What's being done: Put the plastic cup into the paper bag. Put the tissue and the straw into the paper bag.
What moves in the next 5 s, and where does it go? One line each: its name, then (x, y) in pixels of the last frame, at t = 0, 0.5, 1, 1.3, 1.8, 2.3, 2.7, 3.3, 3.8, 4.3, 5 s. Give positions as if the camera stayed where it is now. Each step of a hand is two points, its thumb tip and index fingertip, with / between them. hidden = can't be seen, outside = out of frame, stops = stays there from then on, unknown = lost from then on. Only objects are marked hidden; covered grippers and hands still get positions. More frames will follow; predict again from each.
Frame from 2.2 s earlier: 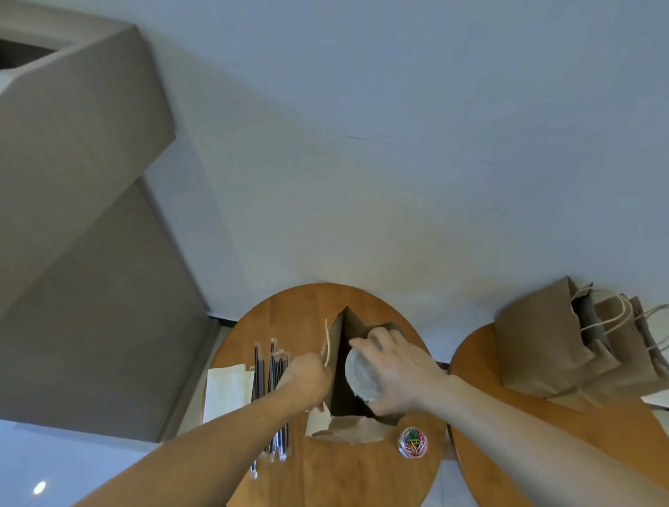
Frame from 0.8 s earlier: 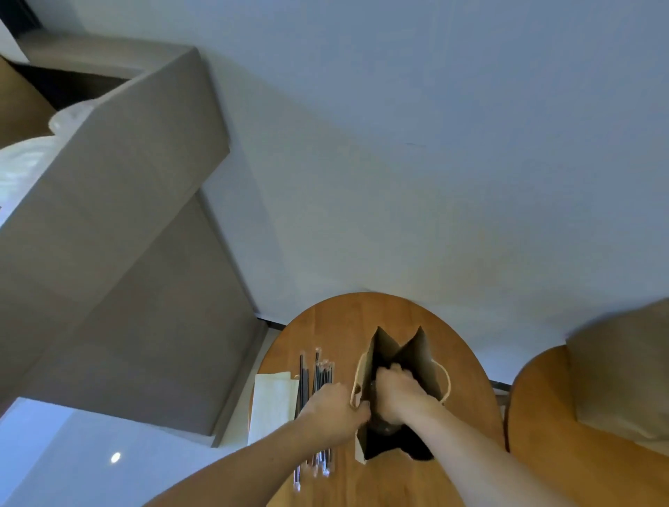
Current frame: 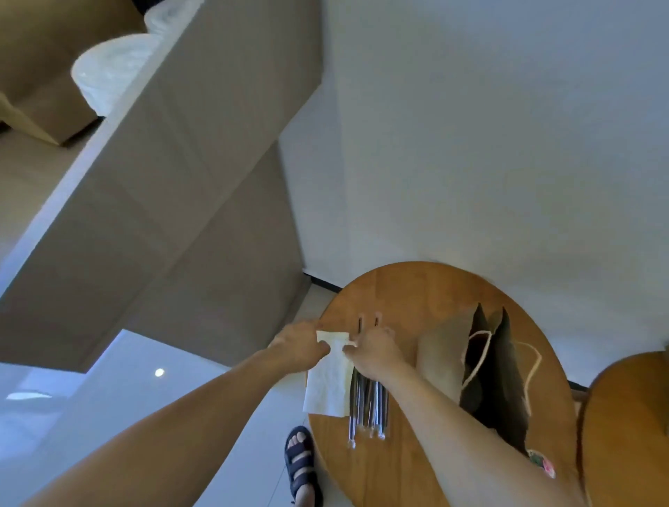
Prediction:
brown paper bag: (476, 382) (476, 382) (476, 382) (476, 382) (476, 382) (476, 382) (476, 382) (476, 382) (476, 382) (476, 382) (472, 405)
white tissue: (329, 374) (330, 374) (327, 373) (327, 370) (338, 366) (342, 362) (340, 361) (383, 288) (466, 250) (564, 264) (499, 319)
wrapped black straw: hidden hidden hidden hidden hidden (375, 375) (375, 370) (383, 296) (465, 263) (563, 271) (505, 334)
left hand: (326, 342)/(324, 325) (310, 363)/(309, 350) (309, 361)/(306, 350) (320, 353)/(307, 345) (336, 351)/(336, 355) (339, 346)/(340, 348) (338, 340)/(339, 342) (383, 280)/(385, 277) (465, 235)/(469, 233) (560, 234)/(557, 223) (472, 375)/(455, 387)
right hand: (347, 346)/(352, 358) (335, 375)/(348, 377) (336, 375)/(342, 381) (337, 373)/(340, 366) (374, 379)/(383, 378) (372, 381)/(379, 382) (371, 368)/(375, 373) (370, 302)/(379, 306) (449, 258)/(487, 231) (537, 255)/(542, 248) (507, 328)/(506, 325)

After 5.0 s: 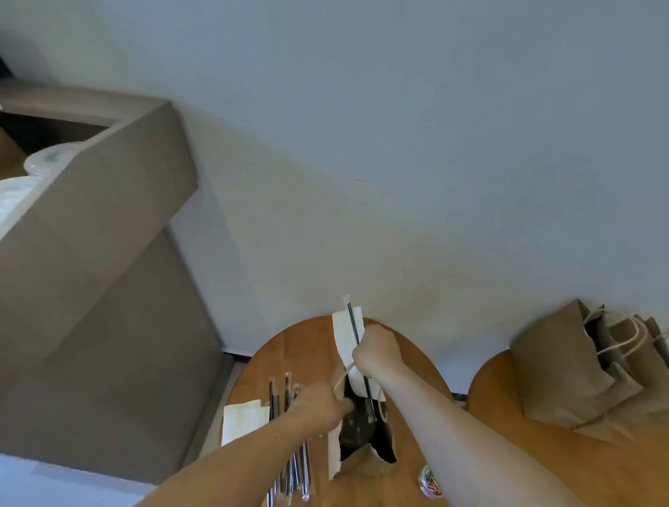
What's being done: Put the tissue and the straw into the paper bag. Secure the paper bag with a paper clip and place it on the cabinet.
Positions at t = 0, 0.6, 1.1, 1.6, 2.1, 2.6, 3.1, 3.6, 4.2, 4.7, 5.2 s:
brown paper bag: (361, 431) (361, 410) (356, 409) (360, 417) (369, 404) (370, 406) (366, 409) (372, 406) (381, 405) stops
white tissue: (353, 347) (348, 415) (345, 417) (362, 408) (362, 408) (362, 408) hidden hidden hidden hidden hidden
wrapped black straw: (360, 358) (354, 414) (345, 408) (364, 410) (364, 410) (364, 410) hidden hidden hidden hidden hidden
left hand: (349, 400)/(339, 416) (322, 399)/(325, 419) (319, 405)/(320, 421) (335, 403)/(331, 419) (336, 380)/(335, 396) (355, 400)/(348, 403) (364, 409)/(361, 421) (353, 376)/(350, 386) (366, 372)/(364, 386) (373, 366)/(373, 377) (369, 372)/(369, 379)
right hand: (366, 354)/(362, 351) (359, 397)/(352, 404) (349, 401)/(348, 405) (369, 373)/(381, 355) (412, 394)/(409, 401) (393, 382)/(402, 400) (382, 357)/(370, 381) (388, 368)/(391, 372) (424, 372)/(426, 356) (445, 474)/(441, 480) (435, 477)/(433, 481)

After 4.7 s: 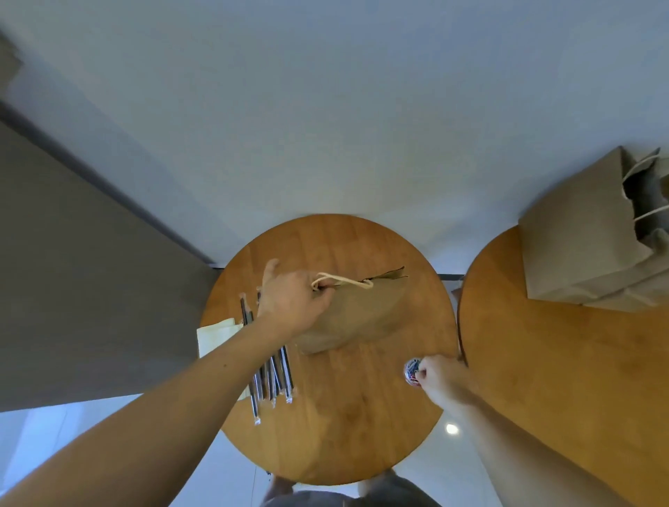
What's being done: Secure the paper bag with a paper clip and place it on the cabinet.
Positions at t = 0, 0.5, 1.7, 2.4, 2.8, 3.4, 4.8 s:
brown paper bag: (353, 312) (350, 313) (331, 322) (332, 320) (330, 319) stops
left hand: (327, 278)/(328, 290) (323, 286)/(327, 292) (324, 283)/(327, 291) (323, 279)/(330, 287) (323, 279)/(327, 291) (323, 280)/(317, 300) (324, 283)/(324, 276)
right hand: (428, 367)/(425, 371) (418, 371)/(417, 373) (332, 288)/(329, 287) (332, 278)/(332, 276) (331, 278)/(327, 269) (326, 274)/(320, 275) (338, 295)/(333, 280)

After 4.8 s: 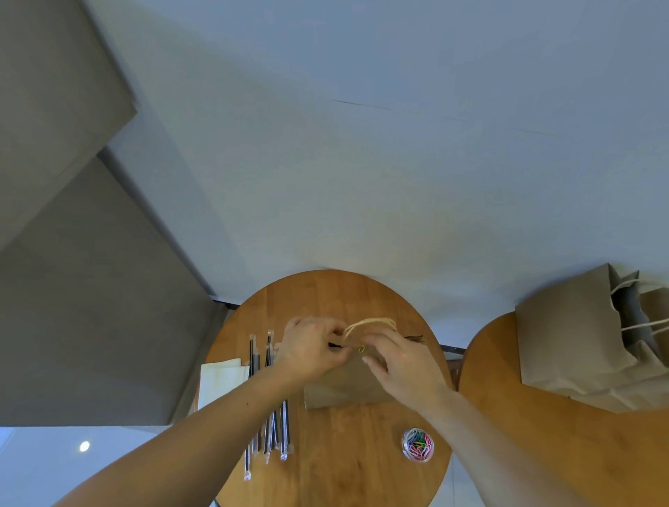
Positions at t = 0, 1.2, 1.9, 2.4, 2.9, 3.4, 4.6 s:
brown paper bag: (351, 376) (337, 362) hidden hidden hidden outside hidden
yellow paper clip: (362, 350) (329, 324) hidden hidden hidden hidden hidden
left hand: (354, 342)/(353, 336) (268, 342)/(275, 330) unknown
right hand: (365, 356)/(362, 340) (381, 323)/(381, 320) outside unknown

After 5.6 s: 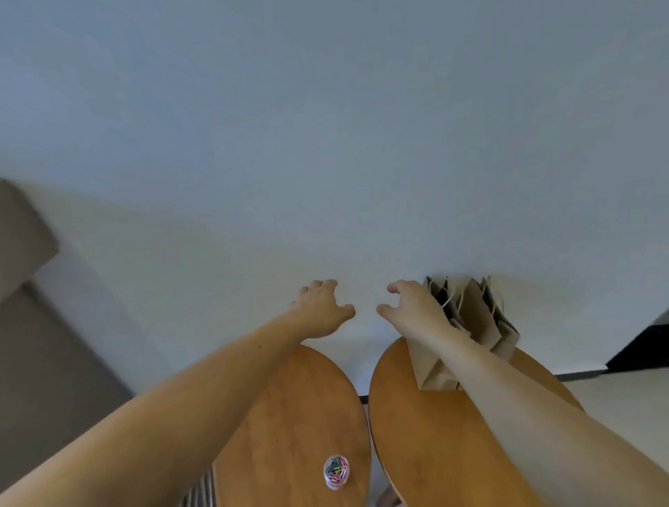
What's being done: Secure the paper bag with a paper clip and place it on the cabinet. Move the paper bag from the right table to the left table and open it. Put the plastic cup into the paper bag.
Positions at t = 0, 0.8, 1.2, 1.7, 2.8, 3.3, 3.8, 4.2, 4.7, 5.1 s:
brown paper bag: (434, 343) (439, 326) (389, 320) (253, 381) (239, 406) (249, 410) (248, 421) stops
left hand: (351, 304)/(331, 278) (390, 338)/(375, 321) (357, 334)/(341, 318) (250, 375)/(239, 355) (236, 406)/(224, 403) (216, 414)/(212, 422) (214, 413)/(205, 384) (159, 372)/(142, 347) outside outside
right hand: (377, 303)/(389, 284) (451, 331)/(457, 340) (405, 329)/(408, 334) (282, 376)/(285, 385) (257, 402)/(258, 407) (278, 403)/(283, 405) (276, 375)/(278, 349) (204, 349)/(211, 331) outside outside

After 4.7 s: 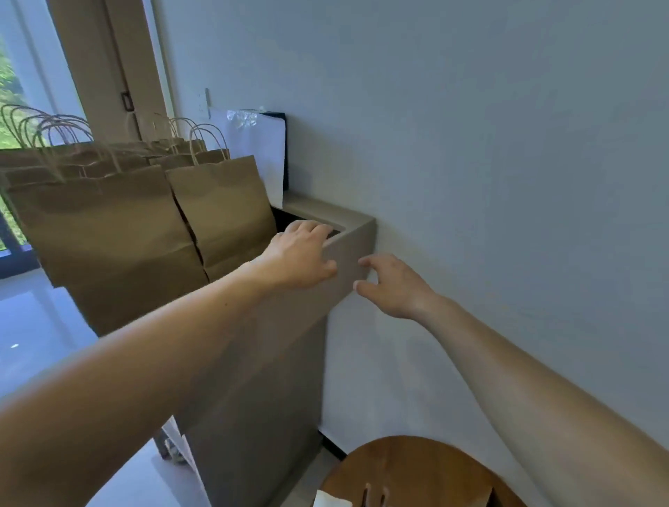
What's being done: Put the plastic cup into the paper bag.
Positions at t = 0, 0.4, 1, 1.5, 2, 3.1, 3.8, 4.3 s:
brown paper bag: (488, 499) (488, 499) (488, 499) (488, 499) (488, 499) outside outside outside
clear plastic cup with lid: (269, 272) (264, 273) (261, 237) (401, 245) (536, 431) outside hidden hidden
left hand: (333, 262)/(328, 225) (237, 257)/(235, 227) (241, 239)/(239, 209) (361, 254)/(361, 218) (467, 459)/(468, 413) outside outside outside
right hand: (356, 283)/(362, 261) (257, 283)/(270, 243) (262, 253)/(269, 203) (398, 260)/(413, 198) (527, 447)/(542, 381) outside outside outside

